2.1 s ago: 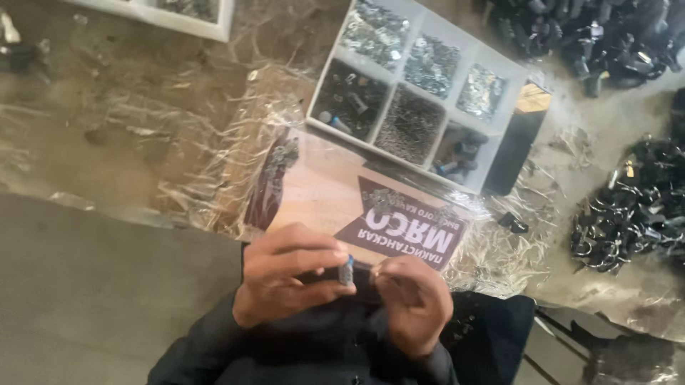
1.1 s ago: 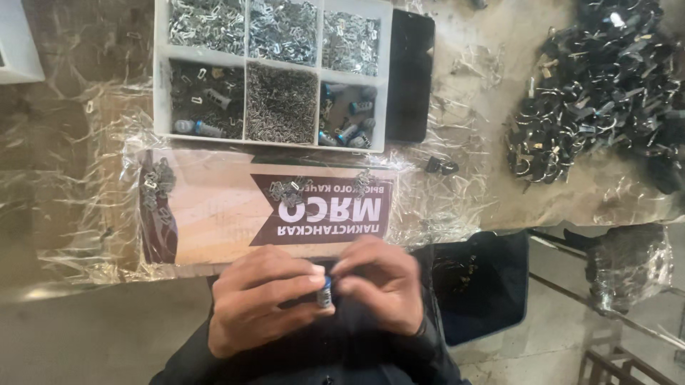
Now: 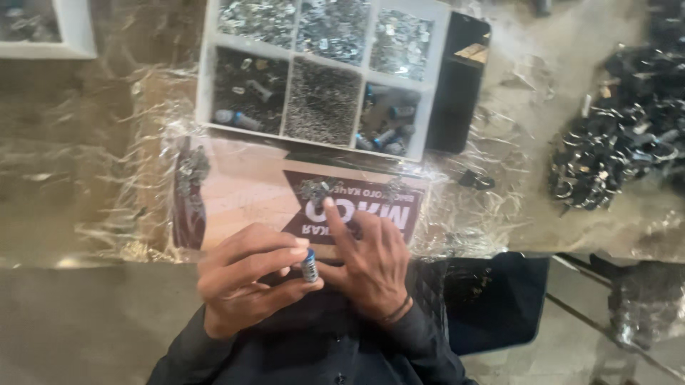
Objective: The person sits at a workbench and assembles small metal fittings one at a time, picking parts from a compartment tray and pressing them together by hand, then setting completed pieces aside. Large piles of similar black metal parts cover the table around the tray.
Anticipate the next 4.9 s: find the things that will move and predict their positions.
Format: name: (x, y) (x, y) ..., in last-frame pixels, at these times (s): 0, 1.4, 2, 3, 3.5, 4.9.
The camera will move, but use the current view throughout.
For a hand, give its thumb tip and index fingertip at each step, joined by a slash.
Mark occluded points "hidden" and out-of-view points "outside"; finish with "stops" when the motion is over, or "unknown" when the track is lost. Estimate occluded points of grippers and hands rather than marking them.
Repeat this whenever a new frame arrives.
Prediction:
grey lock cylinder with blue end: (309, 266) (341, 264) (189, 272) (278, 250) (290, 263) (346, 279)
left hand: (317, 279)/(299, 249) (342, 281)/(330, 250) (215, 284)/(172, 259) (289, 262)/(263, 232) (303, 275)/(278, 245) (346, 297)/(341, 266)
right hand: (313, 260)/(332, 208) (354, 265)/(354, 264) (234, 247)/(228, 204) (333, 309)/(326, 295) (313, 251)/(303, 236) (358, 289)/(364, 282)

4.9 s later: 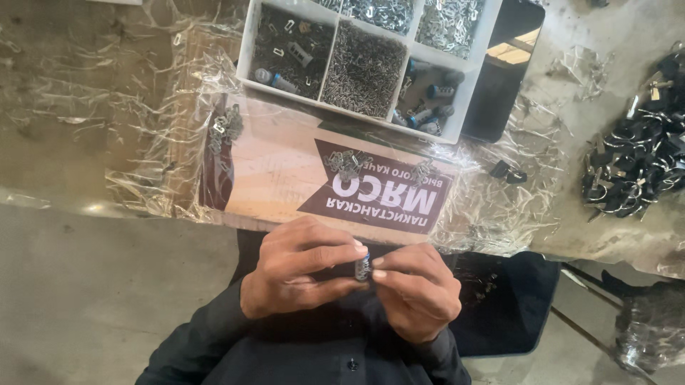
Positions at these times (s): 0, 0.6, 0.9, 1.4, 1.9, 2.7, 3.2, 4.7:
grey lock cylinder with blue end: (362, 265) (368, 266) (370, 269) (373, 261) (375, 260) (373, 261) (378, 265) (381, 222)
black-headed key set: (508, 172) (508, 172) (508, 172) (508, 172) (508, 172) (508, 172) (508, 172) (416, 227)
left hand: (360, 283)/(360, 250) (362, 281)/(368, 251) (366, 285)/(373, 255) (369, 278)/(374, 241) (370, 279)/(375, 244) (371, 279)/(373, 242) (372, 281)/(377, 243) (371, 230)/(380, 210)
right hand: (372, 277)/(380, 269) (376, 273)/(382, 270) (378, 272)/(380, 254) (371, 249)/(409, 203) (370, 244)/(409, 199) (379, 272)/(383, 265) (387, 293)/(386, 263) (416, 227)/(419, 214)

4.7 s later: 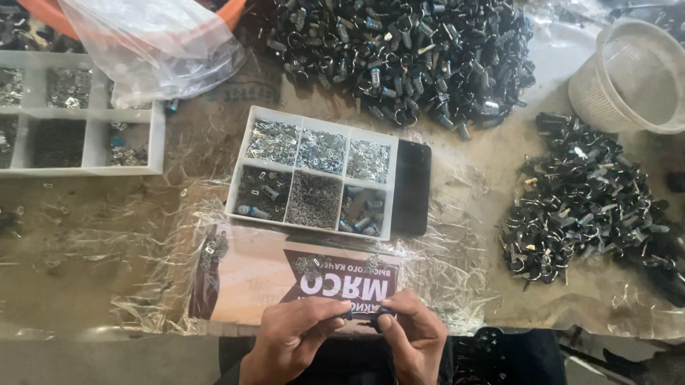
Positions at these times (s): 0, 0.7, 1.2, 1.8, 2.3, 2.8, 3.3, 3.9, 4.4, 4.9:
grey lock cylinder with blue end: (347, 315) (341, 316) (339, 313) (371, 343) hidden hidden hidden hidden hidden hidden
black-headed key set: (381, 318) (375, 318) (360, 312) (390, 314) hidden hidden hidden hidden hidden hidden
black-headed key set: hidden hidden hidden hidden hidden hidden (482, 220) (356, 292) (359, 297) (441, 258)
left hand: (340, 324)/(343, 304) (335, 323)/(337, 306) (331, 326)/(330, 307) (279, 312)/(267, 298) (274, 304)/(267, 288) (275, 294)/(269, 273) (300, 298)/(295, 277) (340, 302)/(345, 288) (339, 304)/(343, 298) (296, 278)/(295, 265)
right hand: (383, 319)/(384, 306) (381, 319)/(381, 305) (357, 317)/(357, 303) (398, 312)/(387, 308) (454, 200)/(465, 180) (491, 158)/(504, 154) (490, 218)/(486, 215) (357, 302)/(371, 300) (353, 305)/(353, 293) (438, 251)/(446, 241)

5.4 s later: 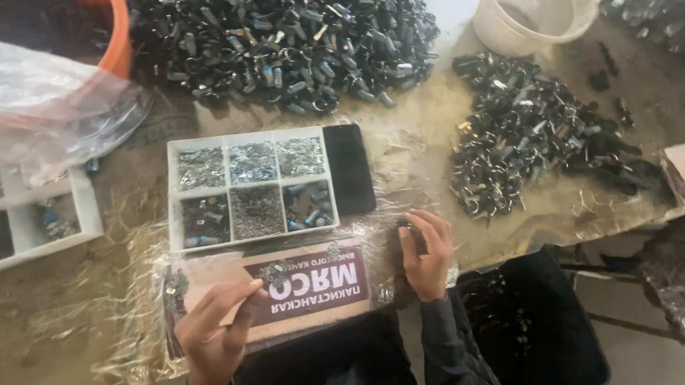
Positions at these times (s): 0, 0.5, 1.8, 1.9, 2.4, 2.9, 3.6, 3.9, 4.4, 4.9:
grey lock cylinder with blue end: (208, 241) hidden hidden hidden (192, 216) (255, 259) (265, 240) (245, 222) (197, 214) (238, 201)
left hand: (259, 294)/(252, 281) (201, 233)/(213, 212) (200, 219)/(207, 215) (193, 220)/(206, 211) (180, 246)/(210, 216) (246, 290)/(251, 259) (272, 243)/(261, 222) (250, 236)/(229, 209) (213, 220)/(196, 198) (236, 221)/(219, 197)
right hand: (406, 229)/(410, 217) (353, 256)/(357, 247) (309, 285)/(310, 276) (323, 300)/(326, 284) outside/(343, 377) (264, 265)/(262, 238) (278, 239)/(280, 228) (268, 230)/(264, 215) (285, 212)/(286, 198) (256, 200)/(255, 191)

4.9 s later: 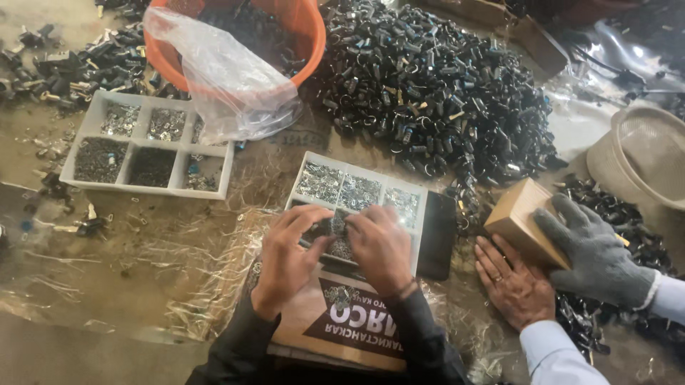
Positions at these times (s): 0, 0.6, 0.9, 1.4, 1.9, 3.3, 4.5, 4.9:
grey lock cylinder with blue end: (337, 222) (334, 238) (344, 243) (349, 247) (336, 246) (344, 241) (288, 228) (317, 234)
left hand: (328, 238)/(328, 214) (338, 247)/(335, 224) (344, 253)/(343, 228) (343, 253)/(350, 233) (338, 257)/(337, 231) (340, 254)/(337, 230) (297, 234)/(291, 209) (323, 244)/(318, 229)
right hand: (347, 227)/(350, 220) (358, 236)/(360, 229) (355, 250)/(354, 243) (356, 251)/(356, 243) (352, 241)/(352, 232) (349, 245)/(348, 241) (332, 240)/(335, 235) (337, 247)/(339, 241)

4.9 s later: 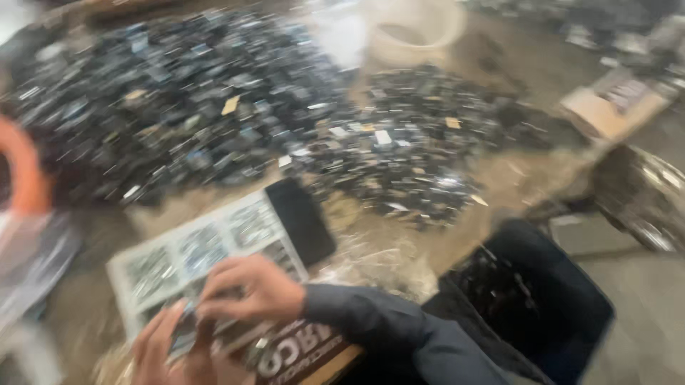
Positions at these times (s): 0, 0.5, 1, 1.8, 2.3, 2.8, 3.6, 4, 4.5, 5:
grey lock cylinder with blue end: (192, 311) (206, 301) (210, 303) (199, 313) (210, 305) (213, 299) (218, 297) (214, 302) (214, 302) (218, 292)
left hand: (208, 313)/(187, 307) (215, 307)/(184, 298) (211, 316)/(190, 300) (212, 314)/(183, 313) (220, 316)/(189, 310) (222, 308)/(193, 298) (223, 308)/(194, 292) (221, 314)/(196, 294) (226, 311)/(199, 293) (225, 306)/(196, 288)
right hand: (207, 313)/(208, 304) (219, 293)/(220, 294) (224, 299)/(221, 294) outside (207, 289)/(207, 281) (224, 292)/(222, 289) (231, 295)/(228, 289) (224, 297)/(221, 292) (219, 298)/(220, 294) (225, 286)/(223, 285)

